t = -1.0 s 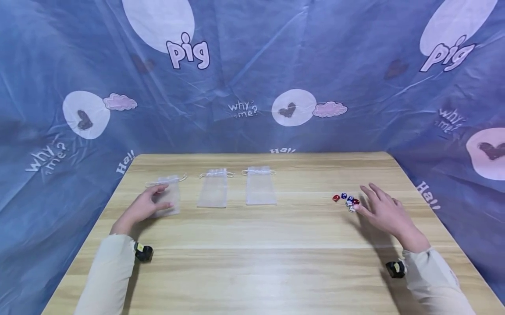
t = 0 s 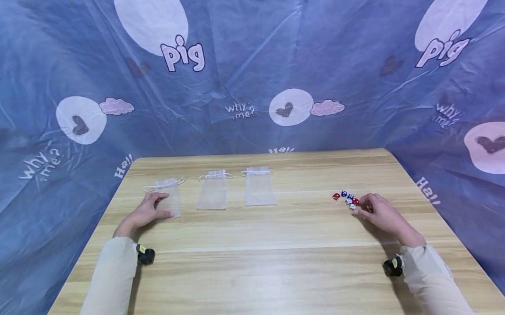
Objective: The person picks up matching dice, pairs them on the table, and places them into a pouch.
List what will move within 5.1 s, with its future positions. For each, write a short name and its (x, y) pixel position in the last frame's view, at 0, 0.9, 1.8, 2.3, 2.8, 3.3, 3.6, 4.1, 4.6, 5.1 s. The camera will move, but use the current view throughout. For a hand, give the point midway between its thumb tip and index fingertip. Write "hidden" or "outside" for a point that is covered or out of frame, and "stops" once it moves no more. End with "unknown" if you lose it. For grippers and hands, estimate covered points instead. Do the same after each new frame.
white die: (353, 207) (353, 207) (343, 207) (303, 216) (271, 231) (261, 236) stops
right hand: (364, 209) (359, 209) (350, 210) (310, 220) (278, 235) (267, 240) (265, 241) (279, 228) (315, 207) (341, 205)

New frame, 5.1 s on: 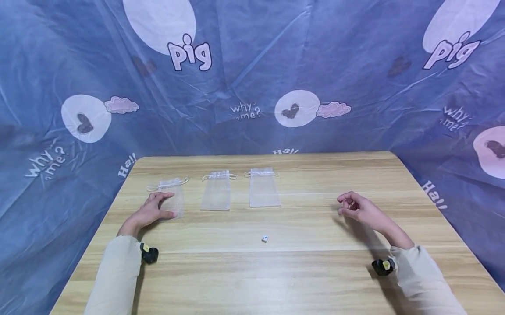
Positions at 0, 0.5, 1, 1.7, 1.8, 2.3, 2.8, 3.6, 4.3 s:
white die: (353, 204) (353, 204) (353, 204) (349, 206) (346, 207) (315, 217) (287, 231) (275, 237) (273, 237)
right hand: (346, 207) (360, 207) (361, 206) (356, 209) (352, 210) (322, 220) (294, 236) (281, 241) (277, 224)

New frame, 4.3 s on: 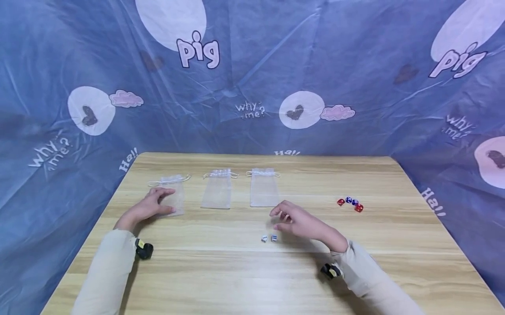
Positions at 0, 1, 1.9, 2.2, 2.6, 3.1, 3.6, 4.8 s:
sheer white drawstring pouch: (170, 195) (170, 195) (171, 195) (169, 197) (167, 200) (171, 197) (180, 212) (189, 226)
left hand: (177, 201) (156, 197) (161, 201) (161, 202) (159, 202) (163, 199) (169, 202) (196, 217)
right hand: (278, 225) (194, 199) (187, 199) (184, 207) (181, 202) (188, 191) (193, 199) (199, 210)

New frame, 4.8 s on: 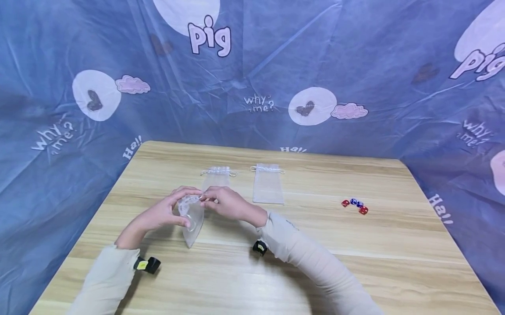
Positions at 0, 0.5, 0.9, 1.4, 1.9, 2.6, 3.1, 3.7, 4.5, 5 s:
right hand: (203, 205) (207, 200) (198, 208) (192, 212) (195, 209) (203, 214) (209, 215) (239, 214) (278, 242) (279, 239)

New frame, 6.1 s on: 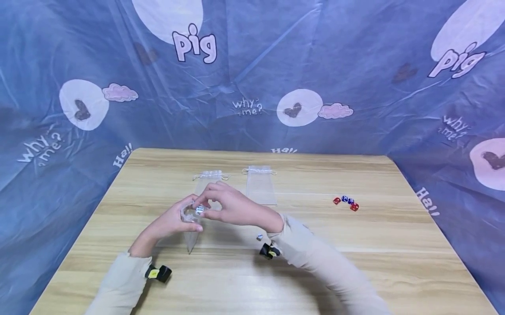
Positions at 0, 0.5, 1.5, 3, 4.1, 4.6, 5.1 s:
white die: (260, 237) hidden hidden (225, 214) hidden hidden hidden
left hand: (207, 219) (204, 218) (205, 220) (209, 220) (203, 220) (200, 218) (195, 214)
right hand: (201, 214) (193, 214) (256, 237) (228, 219) (207, 209) (201, 219) (207, 217)

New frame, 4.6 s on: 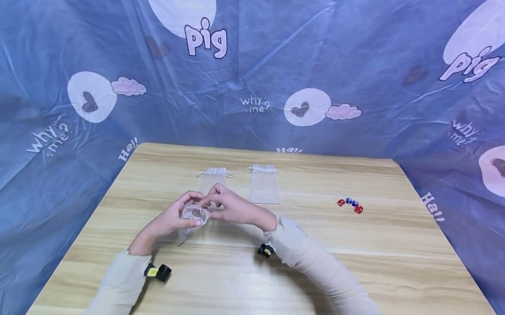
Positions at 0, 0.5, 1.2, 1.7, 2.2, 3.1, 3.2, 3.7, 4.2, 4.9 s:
sheer white drawstring pouch: (192, 222) (200, 217) (205, 219) (206, 210) (202, 209) (171, 185) stops
left hand: (205, 213) (199, 208) (189, 212) (193, 211) (196, 208) (164, 181) (163, 183) (160, 177) (189, 171) (221, 189)
right hand: (206, 214) (212, 212) (225, 207) (226, 213) (215, 214) (190, 194) (189, 192) (197, 188) (242, 182) (312, 182)

